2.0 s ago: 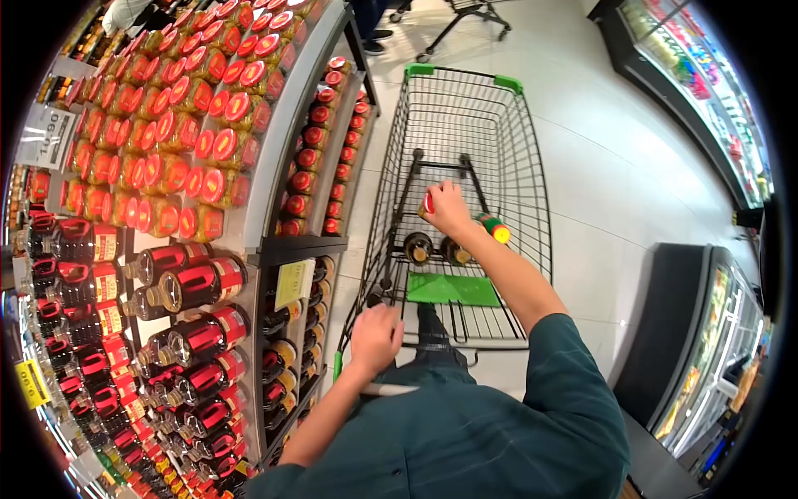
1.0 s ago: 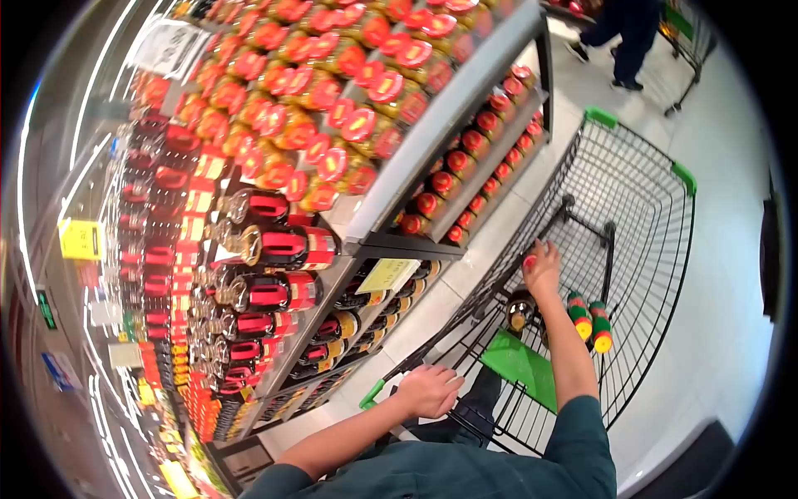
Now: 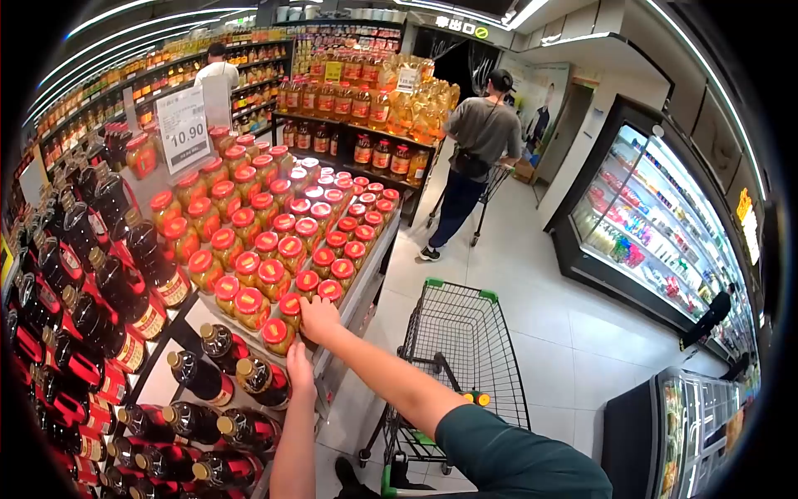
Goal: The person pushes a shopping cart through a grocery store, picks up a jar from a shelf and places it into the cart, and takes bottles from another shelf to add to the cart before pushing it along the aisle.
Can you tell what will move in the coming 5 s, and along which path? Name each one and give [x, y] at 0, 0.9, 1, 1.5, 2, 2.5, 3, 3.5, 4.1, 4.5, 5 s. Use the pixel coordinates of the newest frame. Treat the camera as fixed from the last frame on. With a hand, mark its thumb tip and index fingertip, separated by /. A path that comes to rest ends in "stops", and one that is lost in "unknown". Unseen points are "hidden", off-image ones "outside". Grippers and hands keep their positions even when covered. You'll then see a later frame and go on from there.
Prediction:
wire shopping cart with green trim: [458, 368] [458, 368] [458, 368] [458, 368] [457, 370] [453, 366] [456, 367] [458, 372] [460, 384] [460, 400] [458, 414]
red-lidded glass jar of pickled peppers: [312, 319] [364, 340] [401, 349] [465, 378] [424, 396] [407, 400] [412, 395] stops
left hand: [298, 344]/[302, 340] [343, 358]/[341, 344] [384, 368]/[379, 352] [448, 449]/[447, 436] [429, 469]/[421, 446] [424, 475]/[419, 448] [431, 472]/[426, 448] [439, 467]/[426, 457] [433, 469]/[410, 464] [422, 482]/[401, 471] [417, 494]/[400, 482]
right hand: [306, 324]/[307, 303] [358, 357]/[364, 318] [400, 362]/[407, 325] [473, 380]/[479, 361] [439, 389]/[439, 377] [422, 385]/[421, 381] [417, 389]/[421, 374] [490, 430]/[491, 421] [497, 465]/[501, 462] [498, 492]/[502, 479] outside/[499, 492]

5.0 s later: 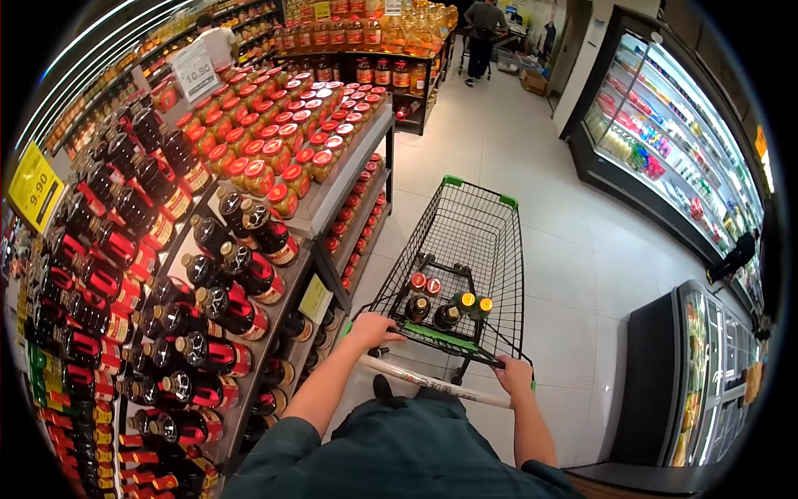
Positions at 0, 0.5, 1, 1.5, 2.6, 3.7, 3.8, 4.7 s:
wire shopping cart with green trim: [455, 274] [462, 284] [462, 292] [464, 289] [459, 241] [466, 182] [469, 177] [463, 151]
left hand: [405, 342]/[391, 332] [410, 359]/[396, 345] [420, 377]/[400, 364] [430, 374]/[413, 359] [434, 300]/[417, 296] [451, 218]/[436, 216] [453, 211]/[439, 210] [462, 176]/[449, 175]
right hand: [492, 367]/[498, 359] [496, 378]/[499, 374] [501, 389]/[507, 385] [509, 381]/[515, 377] [512, 311]/[515, 306] [538, 165]/[531, 162] [591, 115]/[567, 107] [586, 56]/[579, 55]

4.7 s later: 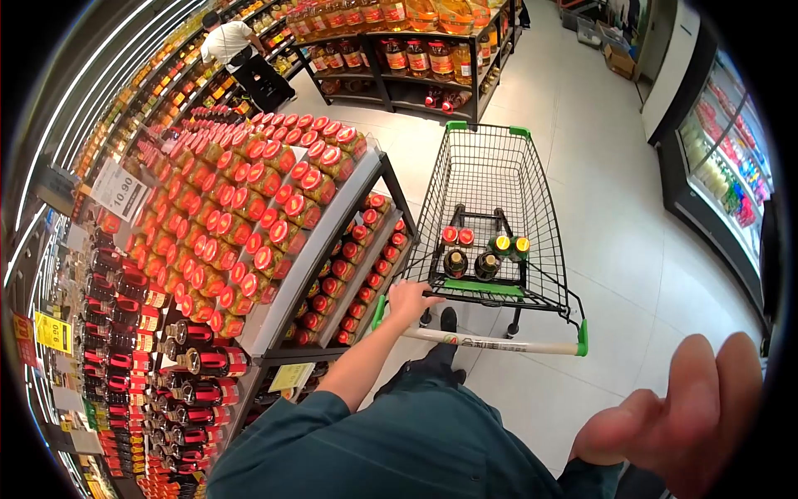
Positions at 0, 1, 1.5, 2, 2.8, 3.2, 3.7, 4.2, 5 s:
wire shopping cart with green trim: [484, 218] [470, 156] [466, 137] [455, 118] [422, 109] [409, 103] [400, 98] [400, 97] [386, 92]
left hand: [442, 302]/[427, 293] [445, 216]/[430, 210] [451, 189]/[436, 187] [463, 162]/[448, 166] [448, 120]/[437, 129] [441, 107]/[431, 117] [436, 100]/[425, 112] [432, 97]/[422, 107] [418, 99]/[407, 108]

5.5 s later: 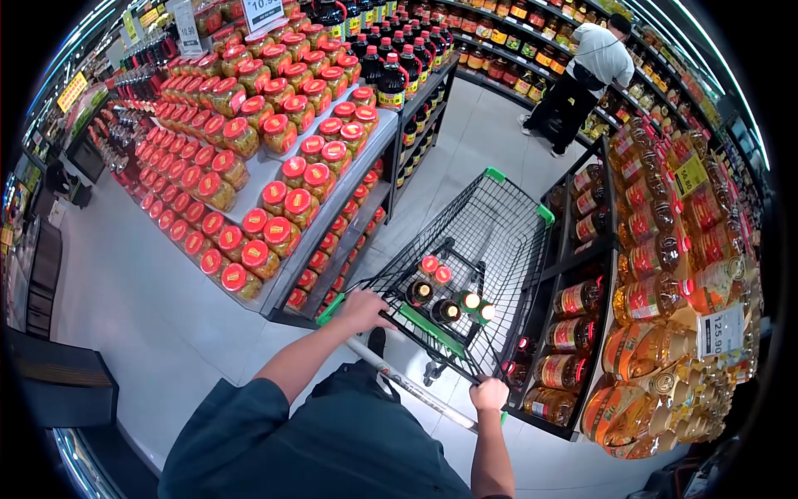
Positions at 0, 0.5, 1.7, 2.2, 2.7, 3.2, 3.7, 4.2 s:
wire shopping cart with green trim: [464, 268] [476, 248] [492, 198] [489, 195] [488, 187] stops
red-lidded glass jar of pickled peppers: [443, 276] [443, 276] [443, 276] [472, 197] [465, 206] [492, 171] [485, 157] [397, 92]
left hand: [394, 331]/[385, 313] [413, 298]/[401, 282] [463, 230]/[454, 220] [465, 228]/[460, 212] [467, 210]/[458, 204] [474, 161]/[468, 172] [466, 157]/[479, 160] [383, 106]/[395, 100]
right hand: [478, 386]/[478, 380] [496, 349]/[496, 342] [536, 251]/[532, 243] [475, 202]/[474, 191] [464, 208]/[464, 198] [497, 165]/[495, 171] [491, 140]/[491, 147] [393, 89]/[396, 82]

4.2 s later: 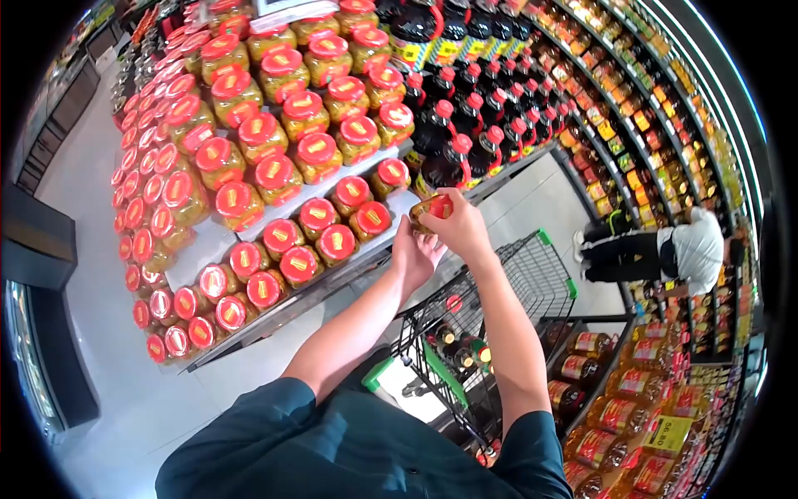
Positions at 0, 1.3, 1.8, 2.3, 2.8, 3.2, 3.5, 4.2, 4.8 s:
wire shopping cart with green trim: [493, 312] [493, 312] [489, 322] [491, 318] [503, 303] [517, 279] [527, 263] [543, 231] [555, 204]
red-lidded glass jar of pickled peppers: [431, 213] [398, 225] [398, 225] [398, 225] [398, 225] [398, 225] [398, 225] hidden hidden
left hand: [406, 215]/[429, 210] [399, 222]/[407, 219] [425, 282]/[426, 271] [442, 388]/[437, 362] [452, 368]/[450, 348] [479, 335]/[474, 319] [503, 305]/[496, 290] [549, 256]/[538, 244] [573, 225]/[563, 215]
right hand: [423, 218]/[442, 194] [469, 340]/[480, 326] [460, 433]/[473, 421] [474, 426]/[479, 425] [491, 407]/[494, 406] [517, 377]/[521, 379] [537, 346]/[540, 350] [576, 302]/[570, 297] [595, 262]/[591, 260]

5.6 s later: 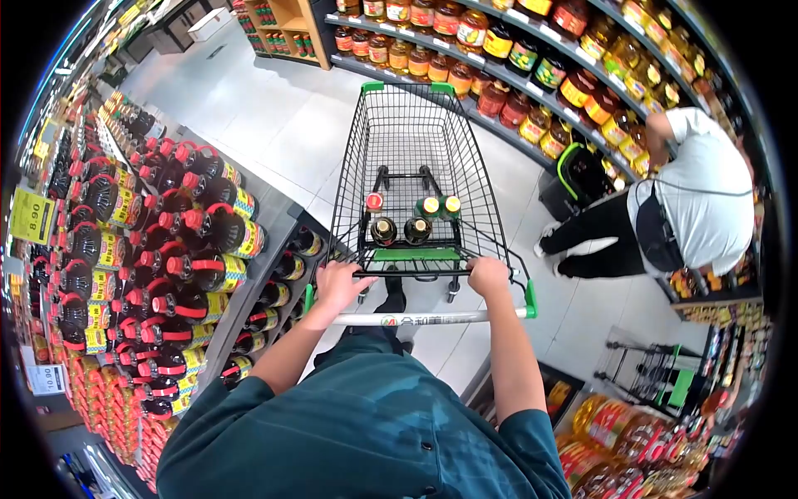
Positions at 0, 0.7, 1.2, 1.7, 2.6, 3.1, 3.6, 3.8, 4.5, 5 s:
wire shopping cart with green trim: [409, 185] [384, 113] [365, 80] [339, 64] [277, 66] [255, 72] [237, 70] [232, 68] [215, 72] [207, 70]
left hand: [374, 281]/[357, 274] [379, 190]/[366, 189] [381, 143]/[367, 148] [364, 112]/[350, 123] [299, 97]/[289, 109] [277, 92]/[268, 105] [253, 90]/[247, 103] [244, 90]/[239, 101] [227, 88]/[222, 99] [218, 85]/[213, 96]
right hand: [475, 273]/[469, 271] [473, 174]/[467, 172] [452, 114]/[446, 115] [419, 83]/[413, 85] [349, 64]/[346, 65] [323, 60]/[319, 62] [295, 58]/[293, 61] [286, 59]/[284, 62] [262, 57]/[261, 59] [252, 54]/[251, 58]

